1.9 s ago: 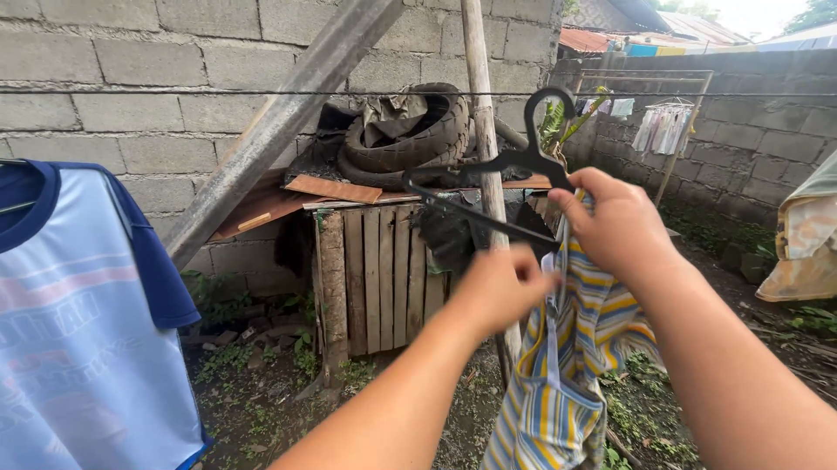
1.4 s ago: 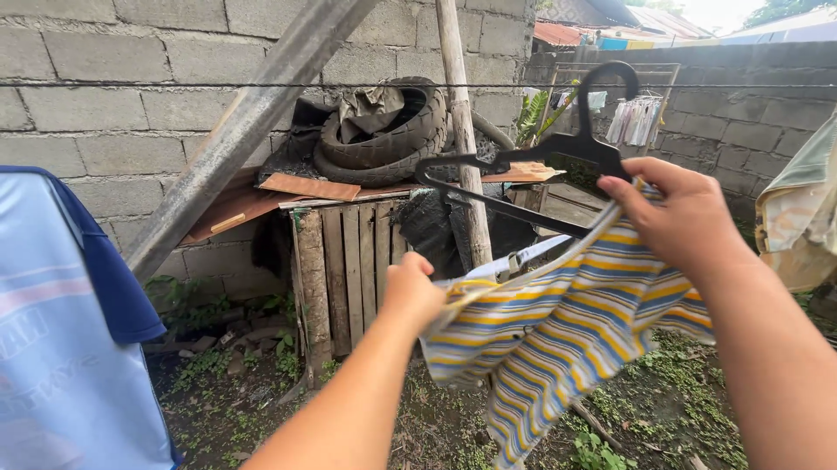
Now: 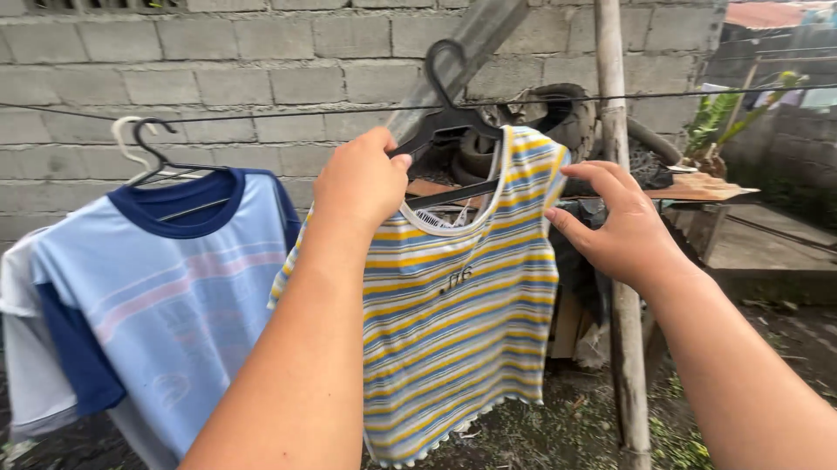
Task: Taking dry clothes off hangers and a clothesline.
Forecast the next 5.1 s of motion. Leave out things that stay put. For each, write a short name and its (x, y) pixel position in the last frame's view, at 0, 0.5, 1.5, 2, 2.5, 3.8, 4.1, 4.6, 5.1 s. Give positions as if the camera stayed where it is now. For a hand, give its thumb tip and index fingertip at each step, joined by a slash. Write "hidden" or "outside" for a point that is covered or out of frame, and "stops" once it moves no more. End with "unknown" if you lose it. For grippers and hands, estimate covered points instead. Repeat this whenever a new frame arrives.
yellow striped top: (451, 300) (375, 320) hidden hidden hidden hidden hidden hidden hidden
black plastic hanger: (449, 128) (387, 197) hidden hidden hidden hidden hidden hidden hidden
left hand: (406, 160)/(393, 155) (356, 210)/(337, 182) outside outside outside unknown
right hand: (551, 217)/(567, 171) (541, 238)/(544, 222) outside outside outside unknown

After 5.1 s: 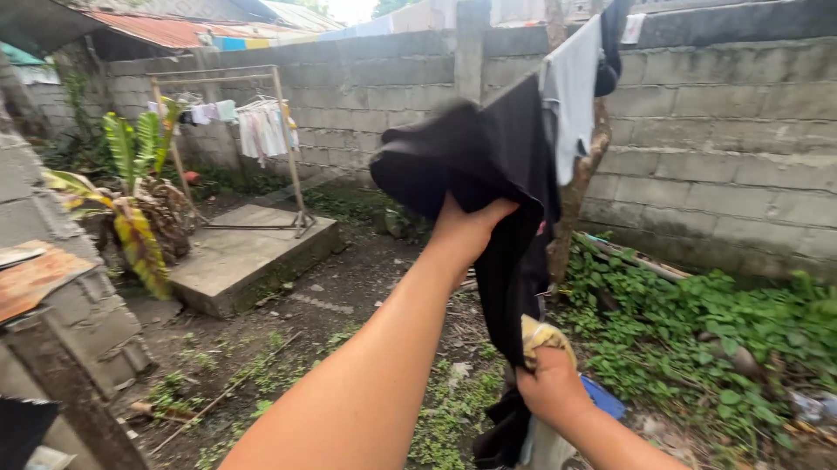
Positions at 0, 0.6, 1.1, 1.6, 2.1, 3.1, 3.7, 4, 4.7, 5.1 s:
pastel yellow patterned shirt: (545, 346) hidden hidden (529, 214) (537, 191) (550, 153) (531, 200) (572, 199) (582, 179) (599, 167)
black shirt with red logo: (490, 196) (563, 326) (527, 293) (519, 296) (538, 261) (551, 247) (541, 276) (575, 270) (575, 257) (553, 238)
light grey shirt: (572, 91) (572, 91) (572, 91) (572, 91) (572, 91) (527, 144) (525, 168) (545, 187) (552, 201) (529, 185)
left hand: (510, 202)/(476, 181) (572, 278)/(567, 268) (531, 204)/(529, 210) (492, 208)/(499, 223) (516, 144)/(517, 145) (542, 267)/(531, 263) (528, 124)/(499, 114) (528, 184)/(525, 177) (545, 199)/(547, 223) (543, 175)/(537, 172)
right hand: (516, 365)/(512, 347) (574, 235)/(543, 255) (529, 245)/(520, 246) (511, 243)/(507, 233) (564, 198)/(553, 205) (529, 155)/(529, 163) (515, 223)/(511, 210) (555, 214)/(546, 213) (570, 192)/(564, 194) (562, 173)/(555, 174)

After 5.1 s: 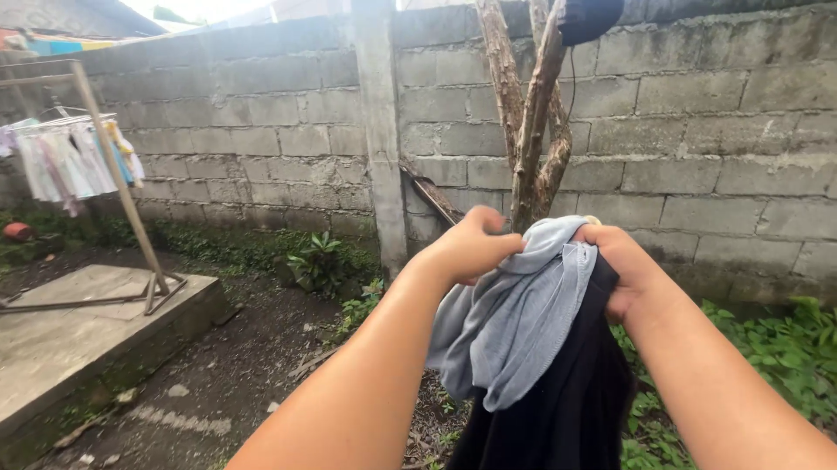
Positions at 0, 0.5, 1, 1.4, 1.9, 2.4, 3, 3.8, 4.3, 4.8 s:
pastel yellow patterned shirt: (655, 222) (678, 183) (697, 151) (687, 146) (692, 102) (624, 98) (438, 168) (171, 176) (133, 162) (96, 155)
black shirt with red logo: (569, 398) (596, 323) (672, 275) (641, 271) (611, 231) (593, 242) (506, 263) (213, 268) (160, 238) (118, 219)
light grey shirt: (517, 313) (555, 246) (627, 212) (606, 206) (611, 143) (563, 173) (444, 256) (155, 294) (112, 255) (76, 238)
dark charcoal T-shirt: hidden hidden outside outside (571, 6) (555, 66) (485, 105) (260, 238) (199, 211) (153, 197)
black padded bra: (590, 20) (590, 20) (609, 0) (619, 9) (599, 63) (542, 160) (380, 243) (193, 226) (96, 217) (73, 200)
left hand: (522, 241)/(505, 232) (604, 101)/(604, 86) outside outside (613, 61)/(585, 74) (549, 161)/(532, 162) (382, 229)/(369, 231) (156, 217)/(155, 215) (110, 159)/(84, 150) (74, 159)/(67, 150)
right hand: (562, 233)/(546, 236) (609, 189)/(598, 186) (657, 165)/(653, 166) (651, 155)/(654, 155) (657, 94)/(646, 94) (592, 111)/(596, 104) (440, 195)/(433, 177) (177, 199)/(159, 143) (109, 173)/(113, 155) (78, 159)/(84, 147)

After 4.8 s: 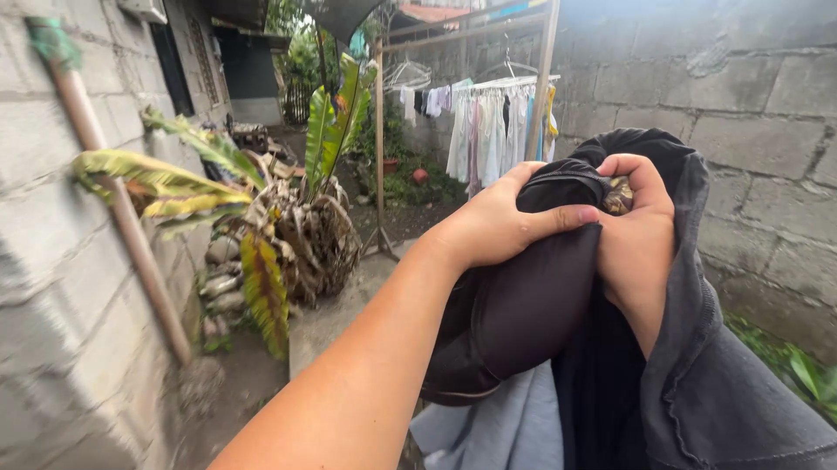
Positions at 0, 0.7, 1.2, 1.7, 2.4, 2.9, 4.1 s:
pastel yellow patterned shirt: (617, 196) (491, 117) (467, 91) (446, 98) (433, 73) (438, 80) (470, 108)
black shirt with red logo: (599, 392) (476, 209) (461, 156) (436, 149) (421, 108) (424, 116) (458, 158)
light grey shirt: (504, 424) (431, 226) (432, 170) (412, 155) hidden hidden (438, 165)
dark charcoal T-shirt: (719, 366) (524, 194) (495, 147) (465, 141) (442, 103) (445, 108) (491, 152)
black padded bra: (523, 294) (449, 168) (435, 128) (417, 126) (405, 95) (410, 105) (437, 141)
bunch of wire hangers: (405, 76) (405, 76) (405, 76) (405, 76) (405, 76) (418, 70) (427, 97)
left hand: (592, 218)/(558, 171) (470, 116)/(466, 109) (455, 89)/(450, 93) (430, 74)/(416, 74) (400, 94)/(386, 78) (407, 74)/(404, 72) (429, 101)/(428, 104)
right hand: (571, 198)/(601, 171) (472, 116)/(487, 104) (451, 93)/(462, 85) (435, 98)/(443, 89) (425, 72)/(432, 66) (428, 82)/(435, 76) (457, 107)/(467, 99)

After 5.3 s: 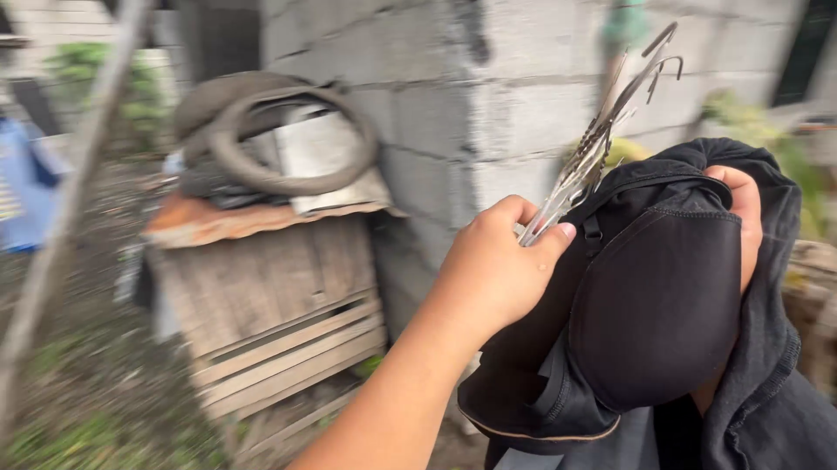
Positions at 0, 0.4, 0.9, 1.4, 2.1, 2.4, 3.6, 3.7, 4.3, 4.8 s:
black shirt with red logo: (677, 437) (369, 428) (3, 415) outside outside outside outside outside outside outside
light grey shirt: (608, 450) outside outside outside outside outside outside outside outside outside
dark charcoal T-shirt: (772, 366) (413, 331) (47, 324) outside outside outside outside outside outside outside
black padded bra: (641, 307) (315, 316) outside outside outside outside outside outside outside outside
bunch of wire hangers: (575, 176) (200, 199) outside outside outside outside outside outside outside outside
left hand: (567, 229)/(537, 238) (177, 270)/(146, 278) outside outside outside outside outside outside outside outside
right hand: (733, 192)/(724, 183) (335, 197)/(318, 191) outside outside outside outside outside outside outside outside

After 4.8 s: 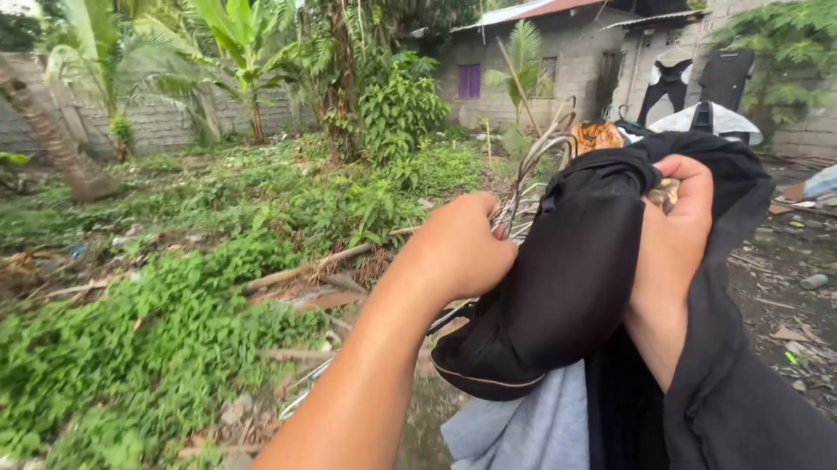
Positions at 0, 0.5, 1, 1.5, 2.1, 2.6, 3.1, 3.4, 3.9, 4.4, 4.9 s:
pastel yellow patterned shirt: (663, 195) (556, 70) (557, 69) (553, 76) (541, 61) (513, 36) (502, 70) (496, 89) (486, 117) (499, 108) (500, 103)
black shirt with red logo: (624, 405) (534, 174) (544, 132) (537, 133) (527, 129) (508, 125) hidden hidden hidden (507, 121) (513, 131)
light grey shirt: (530, 428) (479, 205) (513, 154) (511, 142) (505, 133) (491, 111) (492, 147) (501, 147) (499, 148) (495, 136) (490, 137)
dark charcoal T-shirt: (732, 379) (635, 206) (600, 157) (589, 151) (568, 119) (531, 87) (521, 122) (532, 120) (544, 127) (550, 126) (546, 118)
black padded bra: (569, 277) (490, 122) (513, 106) (517, 100) (510, 86) (484, 70) (482, 124) (486, 136) (484, 135) (482, 133) (470, 102)
bunch of wire hangers: (510, 222) (466, 113) (470, 110) (483, 113) (456, 124) (441, 122) (457, 120) (483, 129) (487, 132) (487, 132) (483, 122)
left hand: (503, 247)/(495, 238) (472, 112)/(459, 87) (474, 100)/(468, 102) (482, 102)/(476, 102) (463, 109)/(460, 111) (449, 118)/(445, 117) (458, 118)/(460, 116) (484, 128)/(490, 121) (486, 131)/(492, 108) (486, 129)/(493, 115) (485, 118)/(486, 116)
right hand: (624, 189)/(658, 175) (555, 99)/(568, 80) (552, 102)/(559, 85) (556, 92)/(563, 77) (550, 64)/(554, 54) (519, 43)/(518, 32) (476, 118)/(470, 124) (485, 120)/(481, 126) (504, 124)/(503, 124) (540, 86)/(526, 96) (511, 107)/(508, 101)

